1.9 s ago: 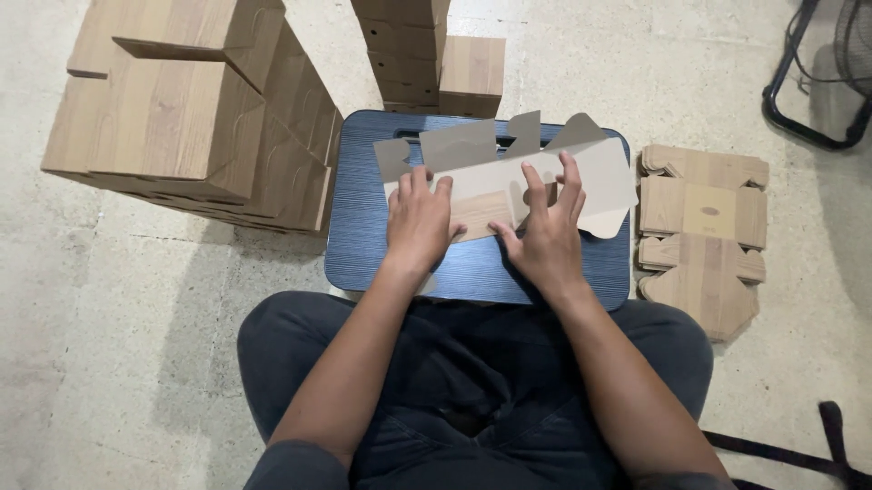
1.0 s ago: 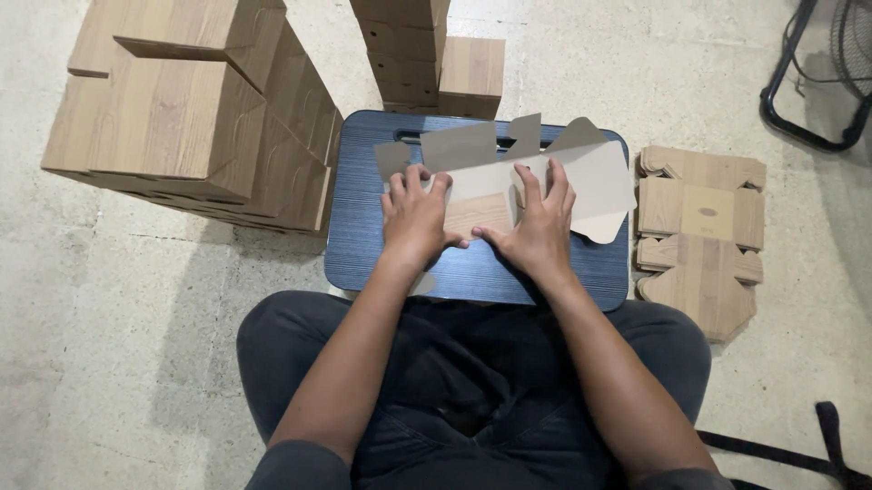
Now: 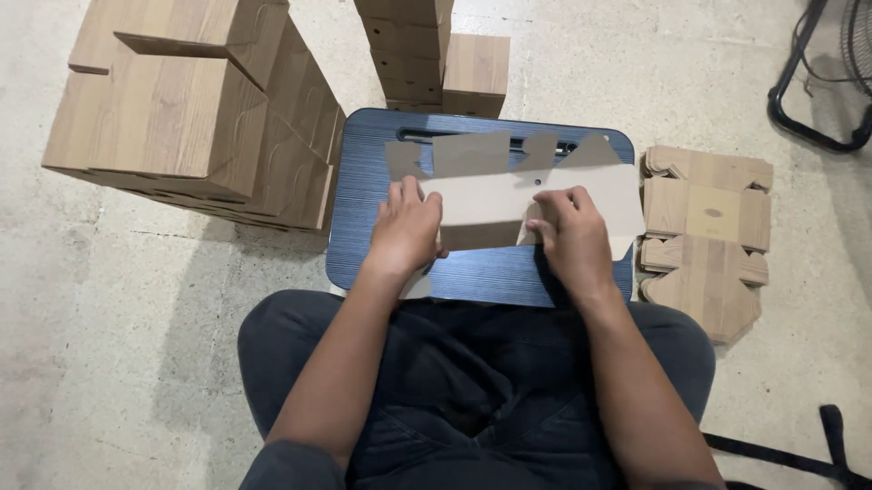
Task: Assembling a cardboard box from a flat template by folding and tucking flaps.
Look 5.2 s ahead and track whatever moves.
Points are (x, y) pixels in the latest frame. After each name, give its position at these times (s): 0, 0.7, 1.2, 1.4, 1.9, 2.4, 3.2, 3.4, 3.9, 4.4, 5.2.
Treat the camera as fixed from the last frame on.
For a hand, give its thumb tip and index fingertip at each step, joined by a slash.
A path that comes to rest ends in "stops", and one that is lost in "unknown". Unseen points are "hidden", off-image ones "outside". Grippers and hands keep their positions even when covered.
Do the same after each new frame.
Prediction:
wood-grain cardboard box template: (507, 195) (558, 188) (557, 190) (556, 190) (558, 183) (558, 184) (557, 183) (559, 187) (556, 193) stops
left hand: (440, 254)/(433, 212) (457, 279)/(462, 215) (462, 225)/(438, 192) (458, 223)/(430, 192) (453, 230)/(433, 199) (444, 231)/(429, 198) (452, 230)/(458, 227) (480, 236)/(479, 230) (480, 233)/(480, 228) (477, 233)/(475, 228) (494, 240)/(493, 235)
right hand: (529, 223)/(538, 198) (604, 192)/(610, 186) (611, 208)/(609, 181) (549, 238)/(555, 246) (468, 236)/(498, 224) (482, 235)/(500, 217) (547, 223)/(544, 205) (541, 227)/(532, 221) (522, 234)/(508, 227) (519, 234)/(508, 233) (521, 233)/(513, 234)

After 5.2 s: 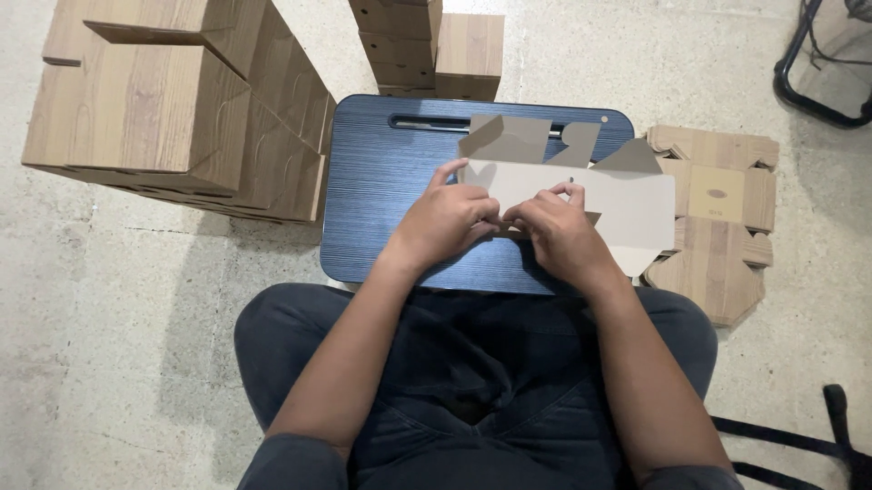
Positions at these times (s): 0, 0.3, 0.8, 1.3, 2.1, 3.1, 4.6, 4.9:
wood-grain cardboard box template: (559, 180) (559, 180) (552, 178) (552, 177) (551, 174) (495, 194) (469, 186) (469, 183)
left hand: (491, 228)/(490, 223) (496, 227)/(494, 220) (485, 226)/(483, 219) (489, 229)/(488, 217) (490, 233)/(493, 215) (489, 225)/(499, 216) (451, 230)/(448, 233) (437, 226)/(438, 229)
right hand: (519, 221)/(510, 222) (528, 236)/(523, 208) (565, 230)/(562, 230) (543, 222)/(540, 218) (510, 222)/(511, 225) (569, 185)/(553, 180) (510, 265)/(503, 257) (524, 239)/(510, 231)

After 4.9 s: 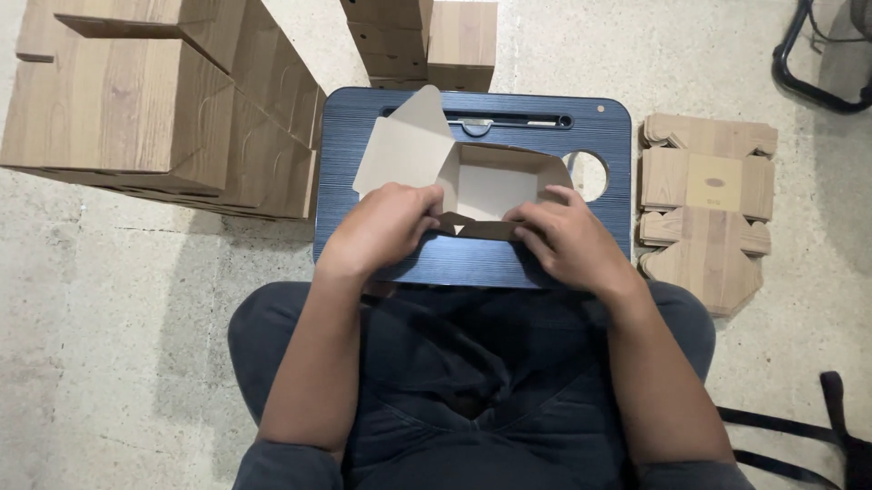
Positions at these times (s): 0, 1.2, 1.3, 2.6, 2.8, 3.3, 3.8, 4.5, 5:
wood-grain cardboard box template: (463, 177) (462, 164) (462, 163) (462, 164) (463, 171) (448, 167) (446, 168) (448, 170) (454, 161)
left hand: (432, 222)/(432, 225) (470, 219)/(469, 222) (467, 216)/(464, 213) (457, 202)/(480, 201) (482, 208)/(494, 214) (463, 204)/(467, 212) (469, 208)/(480, 209) (474, 223)/(475, 216) (456, 207)/(447, 206)
right hand: (520, 233)/(506, 225) (517, 229)/(501, 220) (519, 227)/(503, 219) (518, 221)/(514, 214) (524, 217)/(519, 213) (547, 197)/(541, 188) (531, 217)/(525, 206) (510, 209)/(511, 214) (522, 225)/(515, 221)

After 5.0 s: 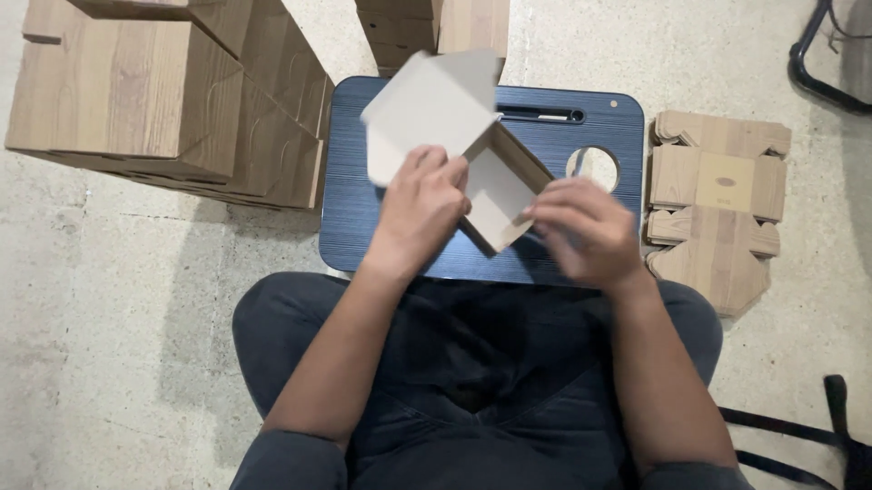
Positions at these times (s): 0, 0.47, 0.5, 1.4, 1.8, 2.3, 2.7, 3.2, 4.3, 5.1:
wood-grain cardboard box template: (463, 154) (501, 157) (505, 156) (485, 130) (475, 123) (529, 159) (536, 172) (535, 174) (532, 187) (554, 178)
left hand: (464, 201)/(454, 200) (450, 177)/(457, 168) (451, 176)/(466, 163) (489, 177)/(404, 68) (469, 161)/(392, 60) (510, 210)/(477, 94) (518, 224)/(497, 106) (515, 227)/(500, 108) (505, 222)/(509, 113) (526, 208)/(533, 141)
right hand: (530, 221)/(524, 217) (536, 208)/(530, 198) (534, 208)/(530, 199) (568, 185)/(596, 145) (581, 174)/(584, 168) (586, 184)/(586, 175) (559, 196)/(589, 187) (549, 213)/(598, 161) (564, 231)/(589, 178) (564, 208)/(564, 208)

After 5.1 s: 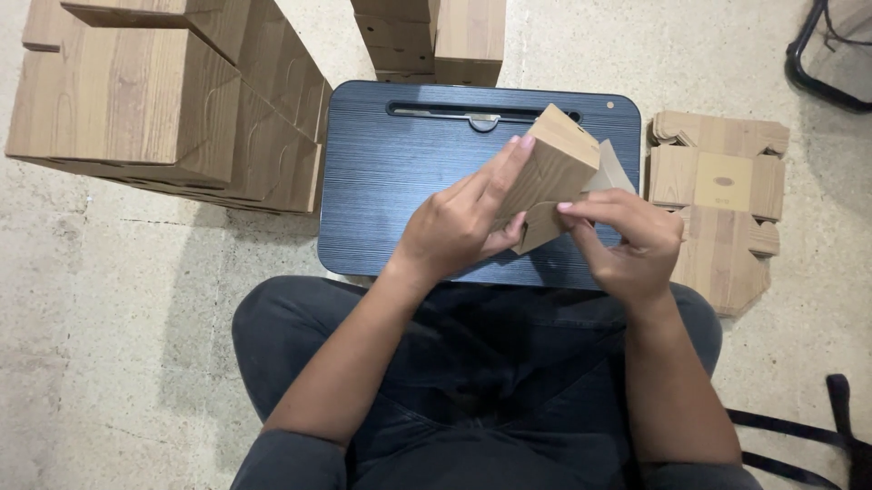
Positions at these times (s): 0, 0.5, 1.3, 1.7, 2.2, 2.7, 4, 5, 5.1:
wood-grain cardboard box template: (552, 180) (557, 180) (525, 176) (518, 183) (519, 174) (524, 191) (516, 176) (517, 185) (522, 191)
left hand: (525, 209)/(530, 143) (532, 215)/(535, 150) (497, 206)/(486, 102) (488, 192)/(477, 125) (505, 207)/(460, 97) (510, 179)/(486, 164) (488, 170)/(477, 113) (485, 152)/(502, 137) (491, 157)/(511, 145)
right hand: (563, 209)/(563, 209) (555, 199)/(575, 186) (544, 229)/(618, 152) (514, 261)/(582, 146) (594, 215)/(556, 155) (529, 238)/(565, 154) (570, 206)/(543, 197) (585, 285)/(601, 138) (578, 281)/(586, 143)

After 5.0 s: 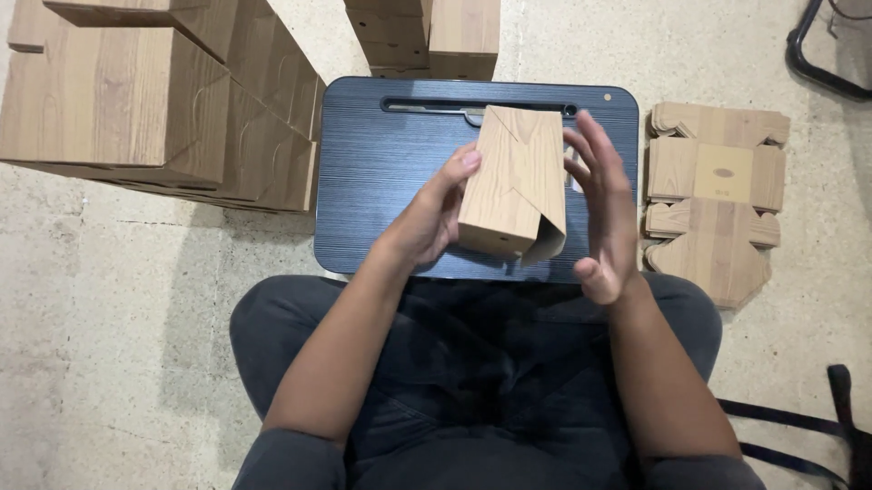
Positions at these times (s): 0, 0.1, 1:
wood-grain cardboard box template: (514, 181) (518, 188) (523, 214)
left hand: (479, 148)/(497, 133) (485, 153)/(507, 140) (508, 189)/(496, 101)
right hand: (581, 283)/(596, 132) (575, 278)/(581, 137) (573, 216)/(569, 134)

